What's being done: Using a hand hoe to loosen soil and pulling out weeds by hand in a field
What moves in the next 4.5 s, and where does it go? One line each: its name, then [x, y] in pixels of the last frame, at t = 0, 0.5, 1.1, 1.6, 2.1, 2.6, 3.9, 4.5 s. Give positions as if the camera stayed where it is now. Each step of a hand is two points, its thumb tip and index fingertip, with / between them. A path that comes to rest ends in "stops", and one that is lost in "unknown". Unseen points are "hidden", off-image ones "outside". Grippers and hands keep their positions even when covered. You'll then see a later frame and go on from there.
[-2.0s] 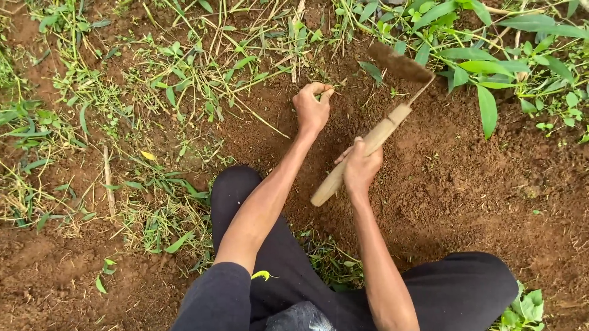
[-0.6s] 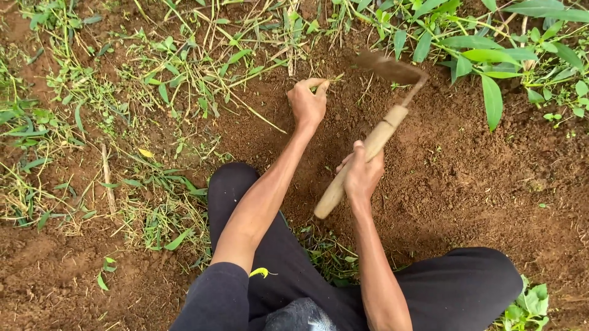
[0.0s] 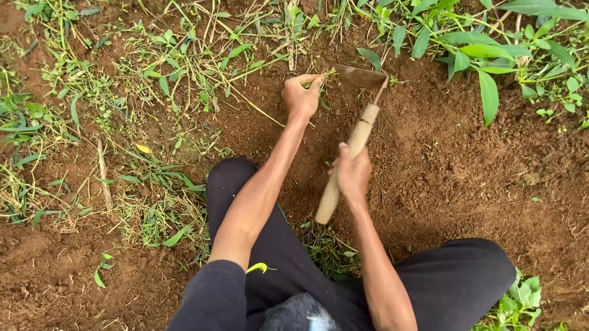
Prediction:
hand hoe with wooden handle: [363, 129] [376, 132] [381, 154] [414, 116] [399, 159] [376, 112] [382, 128] [397, 122]
small grassy weed tuft: [326, 74] [304, 180] [311, 182] hidden hidden hidden hidden hidden
left hand: [318, 83]/[321, 78] [306, 181]/[311, 176] [340, 89]/[342, 83] [362, 158]/[370, 150] [358, 162]/[364, 145] [320, 226]/[318, 210] [306, 82]/[305, 78] [344, 50]/[342, 39]
right hand: [343, 146]/[345, 145] [358, 144]/[359, 143] [362, 166]/[362, 167] [395, 126]/[390, 131] [383, 171]/[381, 176] [361, 126]/[360, 130] [368, 145]/[367, 141] [380, 133]/[378, 137]

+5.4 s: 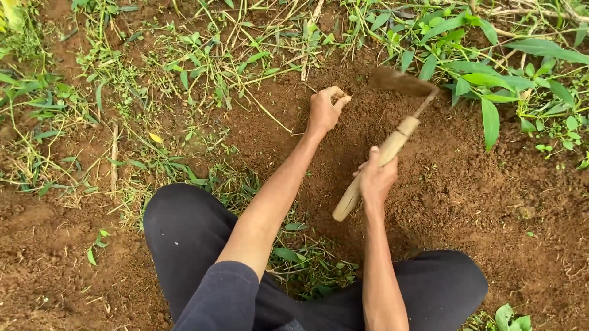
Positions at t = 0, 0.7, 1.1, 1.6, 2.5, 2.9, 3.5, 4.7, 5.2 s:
hand hoe with wooden handle: [396, 141] [377, 148] [363, 146] [361, 133] [365, 122] [378, 113] [353, 121] [371, 148] [369, 137]
left hand: [349, 100]/[346, 99] [311, 143]/[312, 142] [300, 101]/[303, 76] [300, 90]/[299, 90] [320, 72]/[319, 65] [317, 83]/[317, 84] [317, 97]/[313, 93] [318, 91]/[319, 84] [318, 95]/[312, 94]
right hand: [375, 149]/[379, 149] [360, 158]/[359, 158] [347, 159]/[347, 161] [343, 145]/[347, 147] [350, 130]/[348, 136] [357, 122]/[360, 124] [338, 135]/[343, 136] [355, 162]/[358, 164] [351, 149]/[353, 151]

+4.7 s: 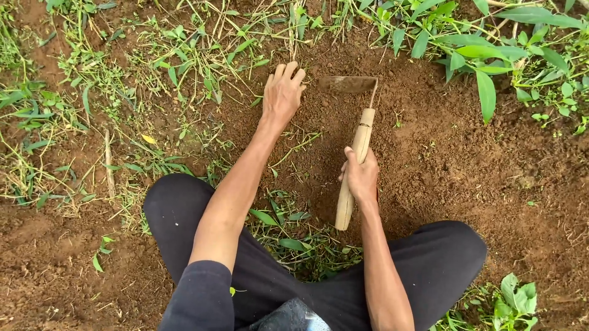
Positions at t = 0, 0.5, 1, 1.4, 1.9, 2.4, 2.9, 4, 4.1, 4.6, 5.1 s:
hand hoe with wooden handle: [363, 135] [359, 124] [347, 135] [343, 103] [307, 181] [359, 161] [350, 66] [334, 105] [330, 120] [321, 195] [338, 110]
left hand: [302, 82]/[303, 74] [303, 86]/[297, 86] [297, 79]/[294, 82] [288, 118]/[288, 122] [269, 99]/[266, 94] [295, 57]/[297, 58] [292, 144]/[289, 151] [285, 109]/[290, 90] [278, 123]/[286, 104] [303, 231]/[302, 205] [269, 92]/[280, 90]
right hand: [348, 150]/[351, 152] [342, 138]/[345, 140] [334, 149]/[338, 149] [330, 118]/[333, 118] [299, 195]/[305, 196] [344, 170]/[344, 176] [335, 73]/[335, 79] [321, 117]/[321, 122] [317, 132]/[317, 138] [311, 205]/[316, 213] [322, 123]/[324, 122]

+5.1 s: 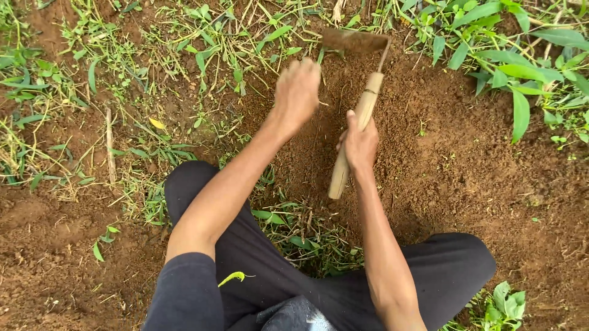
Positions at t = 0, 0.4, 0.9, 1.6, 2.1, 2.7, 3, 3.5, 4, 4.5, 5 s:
hand hoe with wooden handle: [367, 103] [344, 159] [341, 104] [345, 55] [325, 76] [320, 99] [330, 100] [321, 102] [327, 96] [340, 90] [349, 130]
left hand: [300, 79]/[311, 78] [297, 54]/[306, 35] [272, 54]/[265, 41] [269, 56]/[271, 63] [261, 74]/[264, 74] [290, 62]/[269, 36] [280, 53]/[276, 49] [273, 62]/[276, 59] [274, 66]/[274, 67] [274, 73]/[273, 75] [272, 60]/[271, 60]
right hand: [351, 114]/[351, 115] [333, 170]/[333, 173] [328, 118]/[327, 120] [326, 68]/[329, 68] [310, 90]/[315, 92] [308, 115]/[309, 119] [318, 113]/[321, 116] [308, 113]/[311, 117] [318, 111]/[322, 113] [326, 105]/[327, 107] [335, 141]/[335, 142]

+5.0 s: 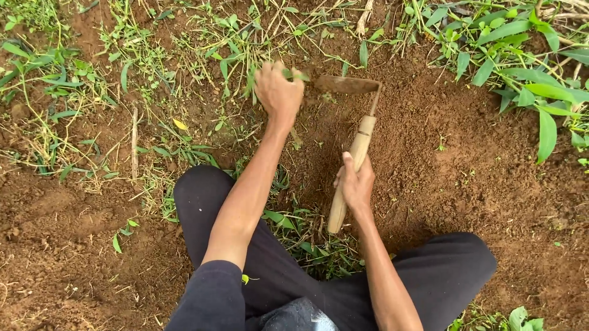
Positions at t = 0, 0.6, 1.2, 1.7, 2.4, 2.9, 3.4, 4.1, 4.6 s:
hand hoe with wooden handle: [362, 143] [384, 152] [378, 116] [389, 115] [384, 135] [348, 131] [366, 128] [325, 152] [335, 132]
weed with long pale stem: [294, 134] [294, 134] [294, 134] [294, 134] [294, 134] [294, 134] [294, 134] [276, 95] [268, 69]
left hand: [290, 71]/[289, 71] [329, 71]/[332, 72] [321, 73]/[321, 75] [318, 74]/[318, 76] [312, 73]/[312, 74] [306, 74]/[306, 76] [293, 81]/[294, 83] [257, 80]/[260, 81] [238, 65]/[246, 60]
right hand: [347, 153]/[347, 153] [370, 161]/[367, 159] [363, 127]/[363, 131] [368, 123]/[365, 126] [364, 137]/[364, 138] [333, 144]/[335, 147] [345, 136]/[346, 138] [313, 161]/[315, 164] [320, 145]/[320, 146]

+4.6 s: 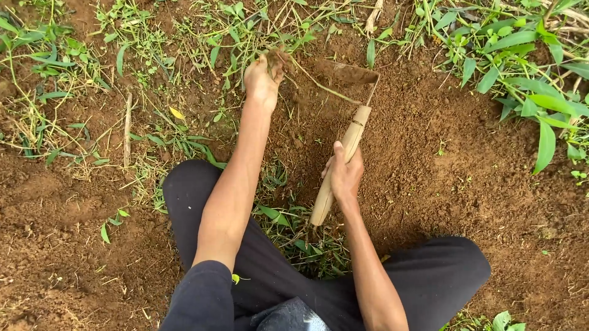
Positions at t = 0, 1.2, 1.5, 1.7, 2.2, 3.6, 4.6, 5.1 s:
hand hoe with wooden handle: [354, 133] [343, 107] [331, 112] [339, 100] [326, 98] [320, 127] [326, 107] [333, 103]
leafy green weed bunch: [241, 44] [269, 75] [269, 77] [267, 78] [262, 78] [245, 88] hidden hidden
left hand: [262, 55]/[271, 50] [274, 80]/[280, 70] [270, 81]/[281, 77] [271, 83]/[279, 77] [267, 84]/[271, 77] [241, 88]/[245, 85] [277, 92]/[274, 89] [271, 92]/[273, 94]
right hand: [339, 145]/[337, 145] [332, 120]/[335, 123] [321, 126]/[325, 129] [326, 119]/[330, 119] [318, 113]/[323, 114] [312, 144]/[316, 147] [315, 122]/[320, 125] [319, 120]/[322, 120]

